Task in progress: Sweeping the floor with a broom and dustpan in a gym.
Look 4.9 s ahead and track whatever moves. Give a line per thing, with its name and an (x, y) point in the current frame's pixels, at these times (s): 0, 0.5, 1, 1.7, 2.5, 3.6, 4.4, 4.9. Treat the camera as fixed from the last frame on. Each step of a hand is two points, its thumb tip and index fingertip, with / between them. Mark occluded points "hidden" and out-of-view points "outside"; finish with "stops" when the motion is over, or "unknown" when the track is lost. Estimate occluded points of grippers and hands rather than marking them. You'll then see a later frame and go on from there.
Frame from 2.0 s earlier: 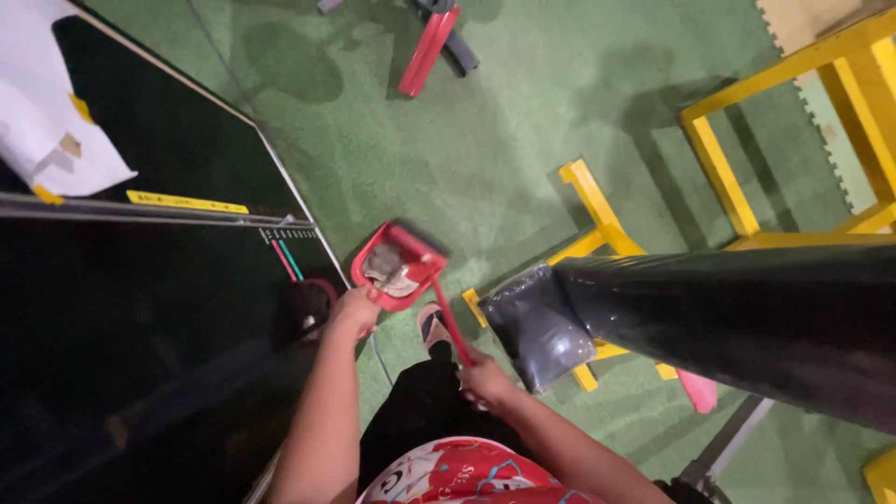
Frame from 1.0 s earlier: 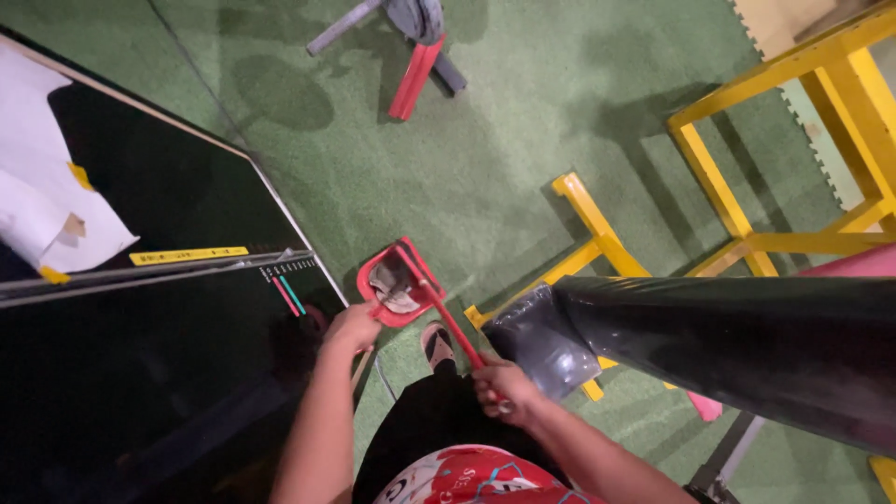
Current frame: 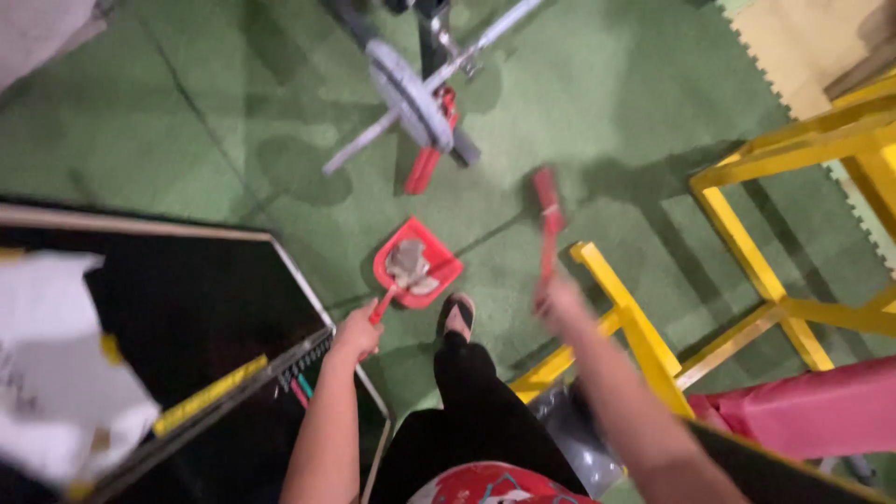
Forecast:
red broom: (550, 220) (475, 227) (534, 179) (366, 209) (357, 316) (336, 292) (348, 281) (501, 177)
red long-handled dustpan: (416, 265) (411, 246) (392, 229) (364, 275) (350, 324) (326, 323) (340, 324) (365, 279)
left hand: (379, 326)/(373, 297) (370, 296)/(365, 270) (359, 288)/(356, 262) (369, 358)/(352, 339) (366, 389)/(347, 381) (360, 374)/(357, 372) (375, 378)/(359, 376) (371, 361)/(352, 345)
right hand: (545, 285)/(541, 295) (548, 320)/(541, 296) (530, 251)/(529, 257) (457, 278)/(439, 254) (449, 366)/(438, 336) (421, 242)/(405, 240) (451, 291)/(427, 279) (594, 226)/(580, 213)

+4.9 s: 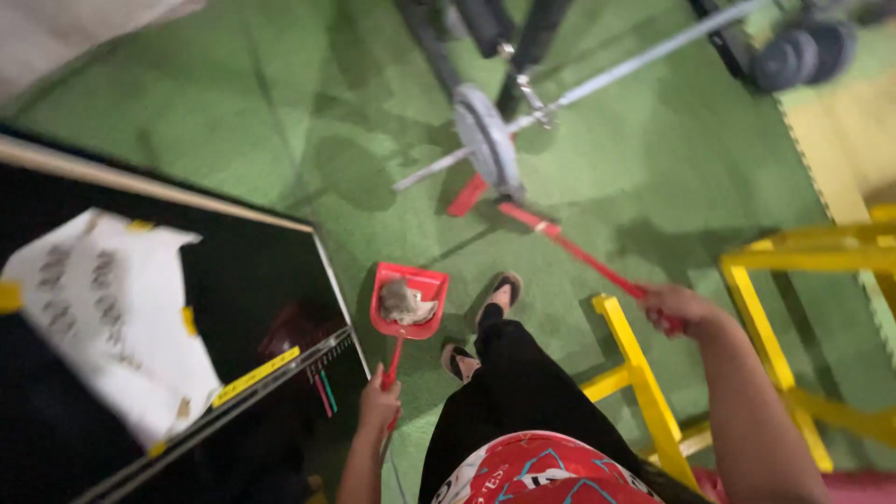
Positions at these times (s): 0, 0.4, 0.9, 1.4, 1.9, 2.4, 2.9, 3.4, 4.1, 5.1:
red broom: (557, 237) (578, 254) (572, 256) (761, 170) (663, 209) (718, 196) (682, 191) (699, 232) (799, 326) (769, 232)
red long-handled dustpan: (407, 302) (453, 286) (505, 259) (551, 238) (599, 216) (597, 216) (606, 216) (633, 215) (784, 190) (776, 200)
left hand: (399, 382)/(382, 363) (423, 342)/(411, 315) (465, 307)/(456, 281) (491, 271)/(486, 246) (546, 256)/(541, 230) (548, 250)/(541, 228) (557, 255)/(548, 231) (587, 242)/(579, 220) (730, 175)/(743, 164) (751, 168)/(757, 178)
right hand: (638, 303)/(625, 286) (557, 336)/(555, 346) (646, 325)/(624, 307) (755, 229)/(753, 221) (655, 314)/(647, 309) (761, 299)/(744, 277) (657, 286)/(652, 283) (741, 341)/(727, 315) (776, 382)/(779, 387) (719, 279)/(711, 285)

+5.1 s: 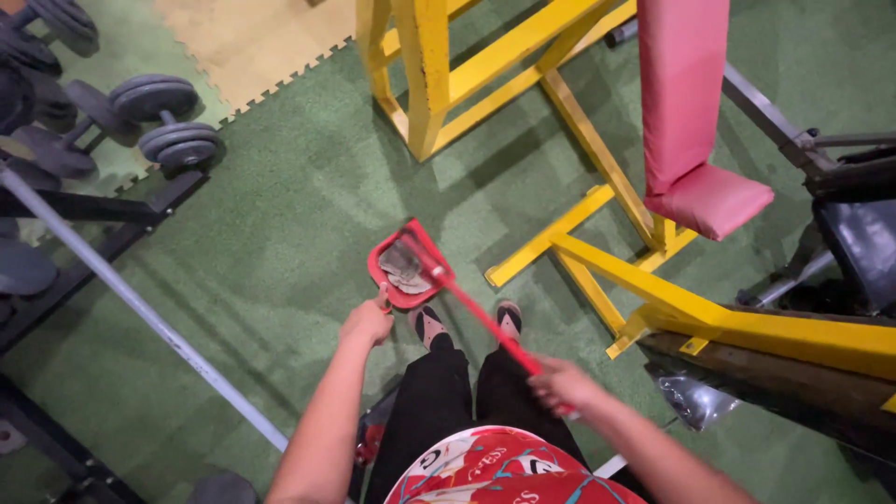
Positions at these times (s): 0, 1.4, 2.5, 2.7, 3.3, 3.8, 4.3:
red broom: (449, 283) (534, 181) (539, 180) (535, 183) (388, 283) (323, 138) (362, 228)
red long-handled dustpan: (407, 267) (408, 262) (386, 261) (383, 261) (367, 267) (333, 271) (329, 268)
left hand: (387, 320)/(386, 287) (351, 325)/(347, 298) (341, 315)/(338, 289) (343, 317)/(338, 291) (336, 349)/(327, 322) (346, 355)/(324, 338) (362, 322)/(338, 302)
right hand: (533, 382)/(526, 351) (551, 275)/(544, 260) (559, 257)/(557, 254) (529, 249)/(529, 248) (485, 356)/(477, 324) (394, 180)/(393, 182) (468, 276)/(448, 254)

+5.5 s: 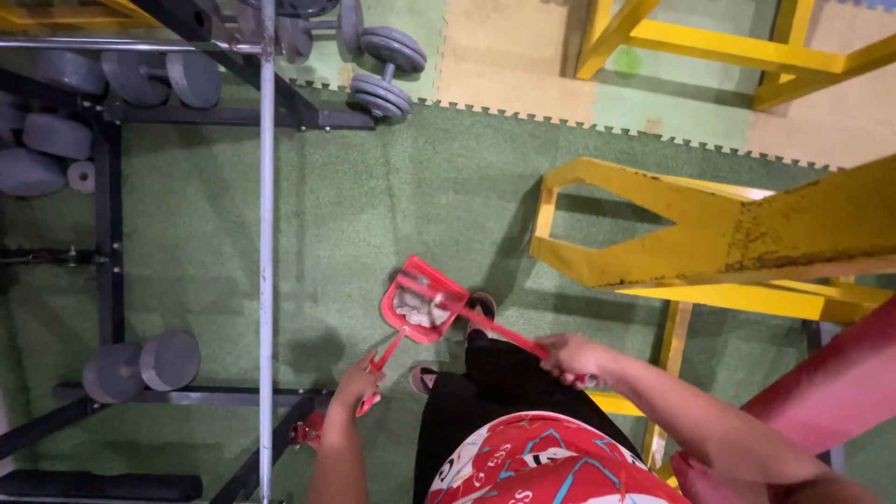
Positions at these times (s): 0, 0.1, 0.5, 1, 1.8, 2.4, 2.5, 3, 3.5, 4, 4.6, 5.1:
red broom: (455, 307) (467, 263) (494, 168) (425, 275) (489, 92) (407, 162) (432, 117) (406, 158) (416, 134) (385, 169) (244, 150) (295, 154)
red long-handled dustpan: (421, 302) (422, 300) (418, 299) (409, 292) (372, 201) (357, 192) (356, 192) (335, 188) (330, 190) (317, 194) (310, 210) (359, 211)
left hand: (384, 374)/(375, 349) (383, 373)/(375, 349) (392, 381)/(378, 358) (362, 371)/(352, 346) (335, 256)/(329, 233) (333, 252)/(333, 236) (328, 258)/(327, 240) (315, 251)/(307, 234) (309, 251)/(303, 232) (320, 263)/(307, 247) (342, 269)/(330, 276) (405, 247)/(389, 258)
right hand: (546, 367)/(534, 341) (554, 340)/(541, 311) (513, 264)/(512, 259) (521, 369)/(509, 330) (489, 180)/(492, 181) (487, 259)/(485, 237) (500, 221)/(494, 195) (430, 272)/(435, 265) (487, 220)/(482, 207) (418, 243)/(422, 242) (364, 153)/(341, 139) (407, 137)/(380, 142)

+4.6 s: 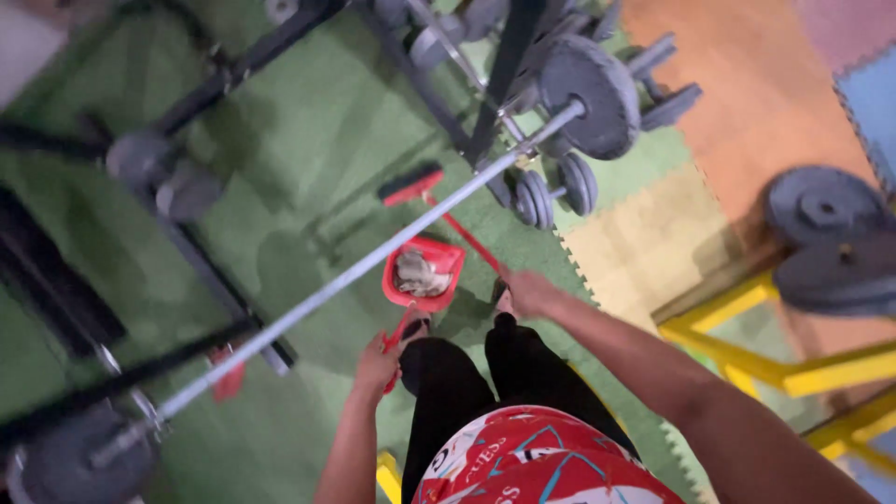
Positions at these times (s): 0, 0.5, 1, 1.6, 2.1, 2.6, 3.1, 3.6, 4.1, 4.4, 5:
red broom: (433, 202) (453, 219) (456, 248) (451, 309) (372, 216) (372, 392) (381, 266) (344, 396) (277, 292) (311, 395) (244, 350)
red long-handled dustpan: (423, 274) (447, 297) (445, 300) (432, 317) (358, 379) (343, 405) (343, 411) (326, 422) (313, 440) (307, 447) (300, 464)
left hand: (401, 345)/(384, 330) (450, 360)/(430, 349) (459, 362)/(446, 353) (453, 387)/(433, 374) (384, 460)/(367, 441) (358, 459)/(349, 438) (365, 460)/(348, 438) (364, 492)/(350, 475) (361, 489)/(344, 487) (356, 484)/(341, 484) (352, 490)/(341, 484)
right hand: (506, 303)/(500, 268) (536, 303)/(514, 278) (585, 309)/(558, 278) (555, 345)/(530, 319) (431, 269)/(430, 264) (480, 408)/(460, 382) (439, 313)/(438, 299) (447, 412)/(431, 381) (354, 327)/(343, 309) (411, 395)/(387, 373) (333, 362)/(323, 356)

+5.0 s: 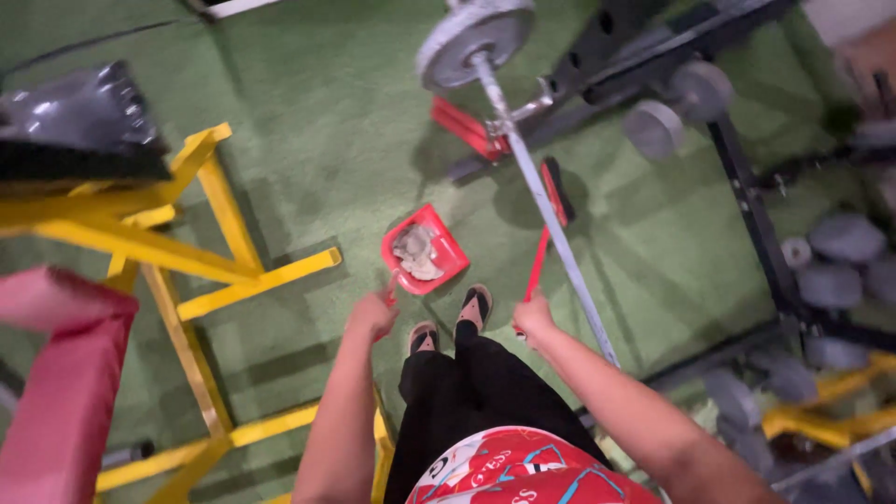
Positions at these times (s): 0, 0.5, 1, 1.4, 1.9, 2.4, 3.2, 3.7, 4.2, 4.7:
red broom: (550, 217) (430, 271) (389, 184) (421, 326) (433, 249) (383, 403) (240, 408) (171, 414) (288, 395) (224, 430)
red long-handled dustpan: (423, 252) (394, 270) (389, 342) (388, 351) (393, 373) (383, 406) (316, 403) (312, 409) (314, 413) (320, 417)
left hand: (393, 312)/(392, 289) (399, 346)/(381, 325) (392, 414)/(373, 397) (407, 406)/(386, 387) (413, 427)/(391, 402) (417, 445)/(402, 431) (374, 408)/(376, 415) (358, 397)/(367, 406) (353, 392)/(361, 404) (373, 396)/(378, 405)
right hand: (519, 306)/(522, 291) (520, 352)/(507, 318) (462, 255)/(457, 229) (530, 381)/(507, 353) (514, 327)/(501, 293) (499, 442)/(479, 403) (341, 345)/(318, 334) (233, 354)/(231, 352) (318, 303)/(306, 308) (278, 360)/(268, 367)

